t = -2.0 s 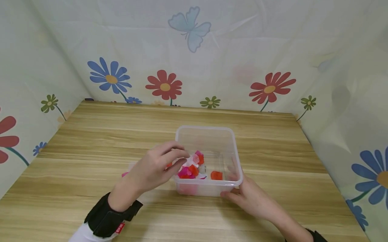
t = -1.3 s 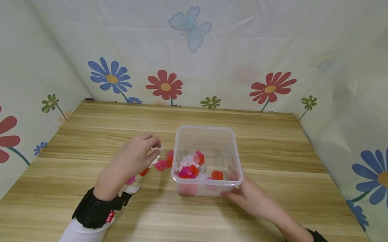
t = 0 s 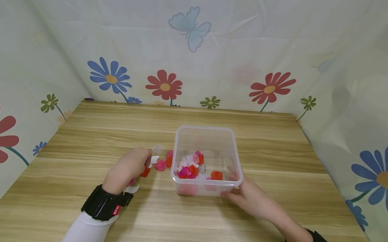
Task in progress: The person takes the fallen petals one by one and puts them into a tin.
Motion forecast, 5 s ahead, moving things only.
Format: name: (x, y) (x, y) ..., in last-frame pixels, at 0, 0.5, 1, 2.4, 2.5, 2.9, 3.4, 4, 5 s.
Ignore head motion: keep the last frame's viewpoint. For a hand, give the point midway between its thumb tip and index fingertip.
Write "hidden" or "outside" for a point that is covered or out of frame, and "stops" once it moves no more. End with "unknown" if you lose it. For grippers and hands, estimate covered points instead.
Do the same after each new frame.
red petal: (145, 172) (151, 163) (159, 151) hidden hidden hidden hidden hidden hidden
left hand: (150, 165) (154, 159) (162, 150) (190, 160) (189, 159) (170, 145) (151, 160) (149, 162) (149, 157)

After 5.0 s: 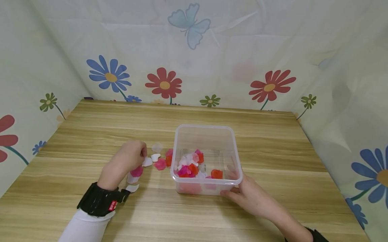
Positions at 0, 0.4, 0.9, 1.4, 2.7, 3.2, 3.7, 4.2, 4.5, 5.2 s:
pale pink petal: (144, 155) (150, 149) (172, 145) (188, 160) (182, 168) stops
magenta petal: (136, 171) (136, 171) (136, 171) (136, 171) (136, 171) (138, 171) (141, 160) (155, 148) (165, 141) (188, 159)
left hand: (149, 156) (156, 148) (175, 145) (192, 159) (151, 159) (144, 166) (144, 164) (160, 150) (170, 143) (193, 159)

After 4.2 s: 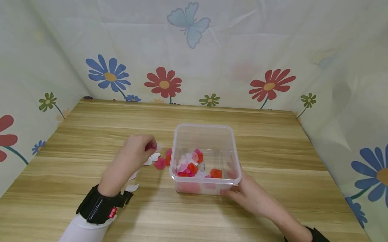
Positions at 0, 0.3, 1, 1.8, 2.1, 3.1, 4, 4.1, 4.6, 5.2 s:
magenta petal: (154, 148) (164, 140) (187, 158) (205, 168) stops
white petal: (148, 161) (148, 161) (148, 161) (148, 161) (148, 161) (149, 160) (166, 138) (172, 140) (185, 154) (188, 176)
left hand: (160, 149) (169, 143) (192, 158) (165, 142) (156, 148) (154, 158) (171, 139) (177, 143) (192, 155) (174, 144)

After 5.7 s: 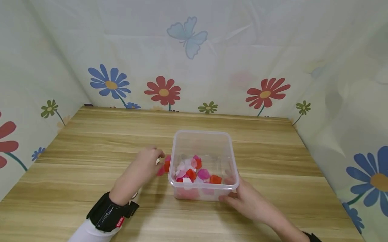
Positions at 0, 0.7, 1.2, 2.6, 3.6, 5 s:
pink petal: (161, 171) (162, 167) (161, 164) (182, 161) stops
left hand: (168, 160) (166, 167) (165, 164) (190, 164) (154, 158) (137, 173)

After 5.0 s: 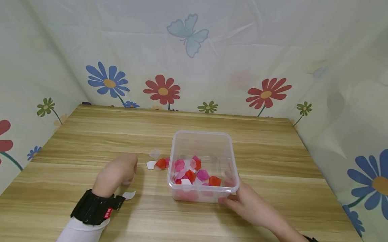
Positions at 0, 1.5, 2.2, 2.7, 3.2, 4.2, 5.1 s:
pale pink petal: (128, 182) (186, 167) hidden hidden hidden hidden hidden
white petal: (129, 196) (129, 196) (129, 196) (129, 196) (127, 194) hidden (163, 148)
left hand: (135, 173) (191, 166) (167, 156) (140, 181) (136, 187) unknown

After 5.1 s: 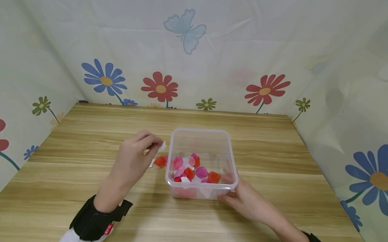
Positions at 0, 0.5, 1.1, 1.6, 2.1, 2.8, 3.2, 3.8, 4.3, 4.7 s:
white petal: (161, 147) (178, 160) (178, 176) stops
white petal: (151, 163) (151, 163) (151, 163) (151, 161) (151, 163) (155, 150) (171, 144) (181, 172) stops
left hand: (167, 147) (184, 159) (164, 145) (157, 158) (155, 163) (160, 147) (174, 147) (185, 156) (169, 149) (169, 160)

